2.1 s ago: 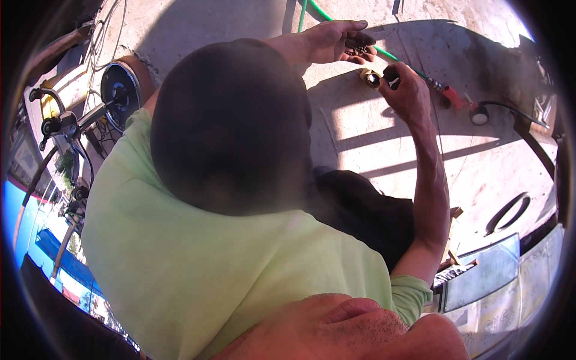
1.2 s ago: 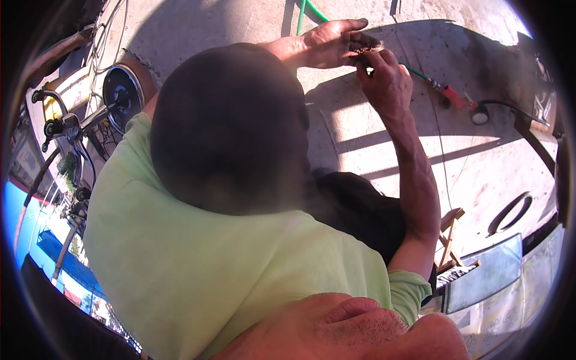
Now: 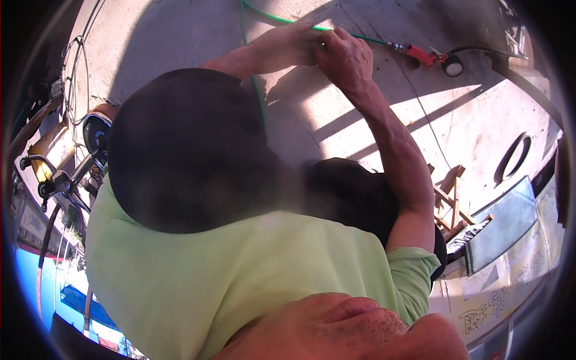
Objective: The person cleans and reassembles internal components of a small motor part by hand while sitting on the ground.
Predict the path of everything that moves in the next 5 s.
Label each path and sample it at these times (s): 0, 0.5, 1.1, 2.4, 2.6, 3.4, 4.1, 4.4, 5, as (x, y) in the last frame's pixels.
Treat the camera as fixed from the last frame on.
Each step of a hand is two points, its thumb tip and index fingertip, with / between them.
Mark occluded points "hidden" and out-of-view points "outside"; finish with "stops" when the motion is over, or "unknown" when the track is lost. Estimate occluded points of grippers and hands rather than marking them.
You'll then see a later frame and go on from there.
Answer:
left hand: (311, 25)/(332, 41) (316, 26)/(333, 42) (305, 20)/(319, 33) (306, 21)/(316, 26) (304, 17)/(319, 28) outside/(332, 22) (307, 1)/(342, 27) outside/(337, 10) (319, 38)/(326, 43)
right hand: (320, 46)/(325, 42) (315, 51)/(325, 46) (333, 63)/(341, 60) (387, 60)/(393, 60) (388, 60)/(393, 58) (349, 47)/(355, 46) (315, 45)/(320, 34) (345, 31)/(349, 24) (345, 66)/(351, 41)

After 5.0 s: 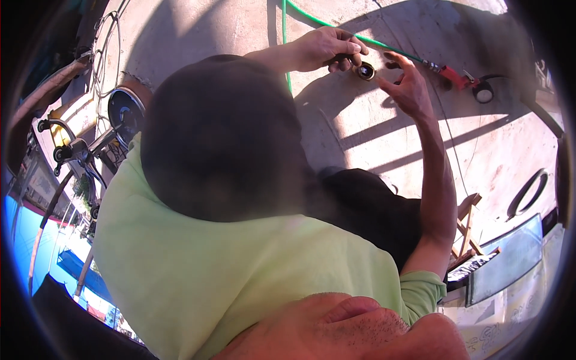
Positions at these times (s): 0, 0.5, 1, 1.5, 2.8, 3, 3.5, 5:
round metal motor part housing: (364, 70) (361, 71) (359, 59) (358, 53) (347, 37) (346, 33) (345, 32) (345, 38)
left hand: (359, 47)/(365, 53) (361, 64)/(363, 67) (354, 48)/(363, 55) (351, 39)/(358, 45) outside/(349, 9) outside/(348, 6) outside/(351, 14) outside
right hand: (380, 79)/(389, 54) (349, 74)/(360, 59) (349, 63)/(358, 45) (351, 58)/(359, 40) (337, 47)/(349, 29) (334, 40)/(348, 25) (337, 43)/(344, 31) (337, 51)/(348, 37)

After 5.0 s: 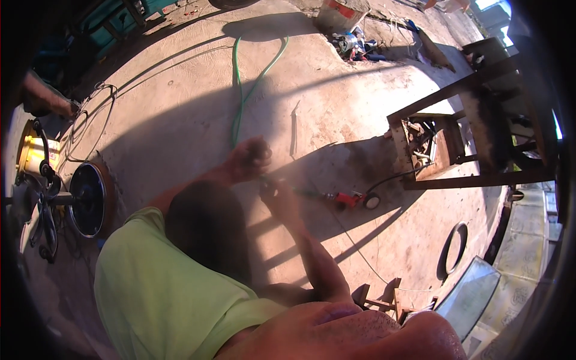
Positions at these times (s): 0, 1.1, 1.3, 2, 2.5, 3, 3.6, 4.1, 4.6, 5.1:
round metal motor part housing: (268, 184) (266, 170) (264, 168) (259, 173) (264, 184) (263, 187) (265, 193) (268, 202) stops
left hand: (258, 137)/(263, 148) (270, 152)/(269, 162) (264, 150)/(262, 162) (258, 143)/(261, 155) (258, 129)/(262, 143) (252, 125)/(259, 136) (252, 124)/(266, 136) (249, 118)/(272, 130) (247, 117)/(276, 129) (249, 116)/(283, 133)
right hand: (262, 194)/(270, 183) (259, 188)/(267, 178) (258, 188)/(264, 178) (255, 189)/(263, 177) (260, 191)/(270, 180) (258, 194)/(267, 182) (260, 199)/(267, 187) (263, 203)/(267, 191) (272, 213)/(275, 194) (278, 171)/(284, 163)

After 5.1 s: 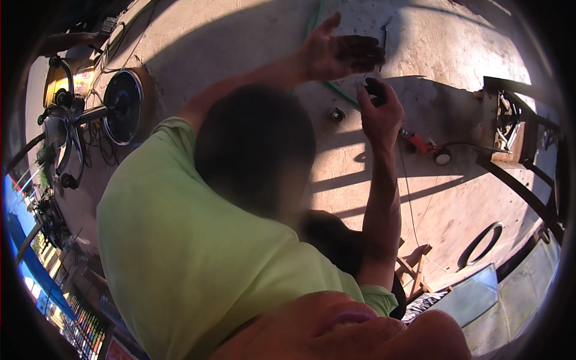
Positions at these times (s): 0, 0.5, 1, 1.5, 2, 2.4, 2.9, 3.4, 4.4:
round metal motor part housing: (337, 115) (337, 115) (337, 115) (337, 115) (337, 115) (337, 115) (337, 115) (338, 115) (346, 103)
left hand: (336, 14)/(377, 45) (358, 45)/(383, 77) (338, 45)/(349, 63) (333, 57)/(332, 71) (337, 51)/(353, 75) (341, 48)/(360, 76) (341, 62)/(346, 78) (337, 97)/(329, 103) (342, 92)/(342, 93)
right hand: (361, 88)/(370, 80) (348, 83)/(362, 75) (375, 88)/(382, 81) (377, 134)/(384, 129) (407, 149)/(421, 153) (405, 144)/(416, 146) (363, 127)/(373, 117) (338, 124)/(345, 106) (341, 111)/(354, 99)

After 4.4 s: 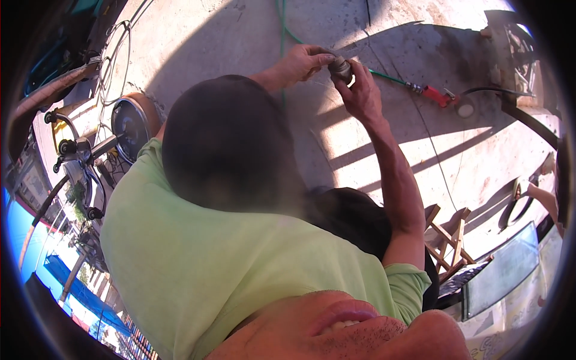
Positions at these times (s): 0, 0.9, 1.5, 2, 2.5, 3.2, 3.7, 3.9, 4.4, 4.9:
round metal motor part housing: (340, 69) (344, 84) (344, 72) (346, 61) (346, 66) (510, 74) (395, 50) (386, 43) (383, 40) (374, 57)
left hand: (332, 59)/(334, 60) (344, 72)/(349, 63) (348, 57)/(347, 54) (349, 48)/(347, 47) (350, 50)/(354, 52) (322, 35)/(328, 52) (314, 16)/(331, 31) (322, 23)/(334, 35) (318, 20)/(334, 22) outside
right hand: (337, 78)/(347, 62) (348, 88)/(338, 77) (348, 76)/(346, 68) (346, 71)/(353, 61) (356, 64)/(349, 70) (529, 62)/(519, 52) (421, 39)/(397, 25) (399, 43)/(391, 22) (374, 40)/(378, 20) (372, 38)/(364, 34)

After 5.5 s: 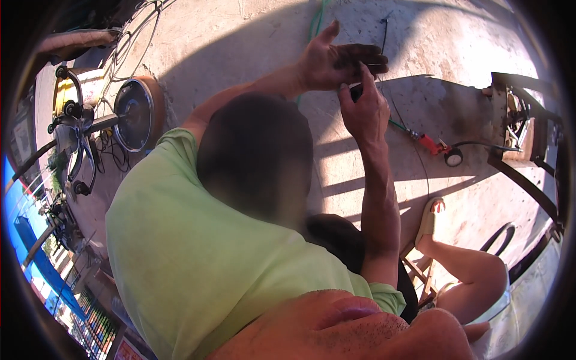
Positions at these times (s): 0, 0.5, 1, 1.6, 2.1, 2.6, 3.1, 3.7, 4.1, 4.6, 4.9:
round metal motor part housing: (357, 93) (352, 92) (353, 91) (379, 111) (373, 122) (363, 121) stops
left hand: (334, 17)/(381, 52) (336, 24)/(383, 58) (333, 30)/(374, 53) (326, 63)/(323, 70) (311, 77)/(311, 71) (304, 73)/(304, 68) (300, 80)/(298, 74) (337, 98)/(336, 96) (345, 107)/(342, 102) stops
right hand: (346, 86)/(360, 65) (342, 87)/(358, 62) (341, 83)/(351, 68) (372, 105)/(372, 103) (365, 122)/(368, 121) (355, 122)/(356, 120) stops

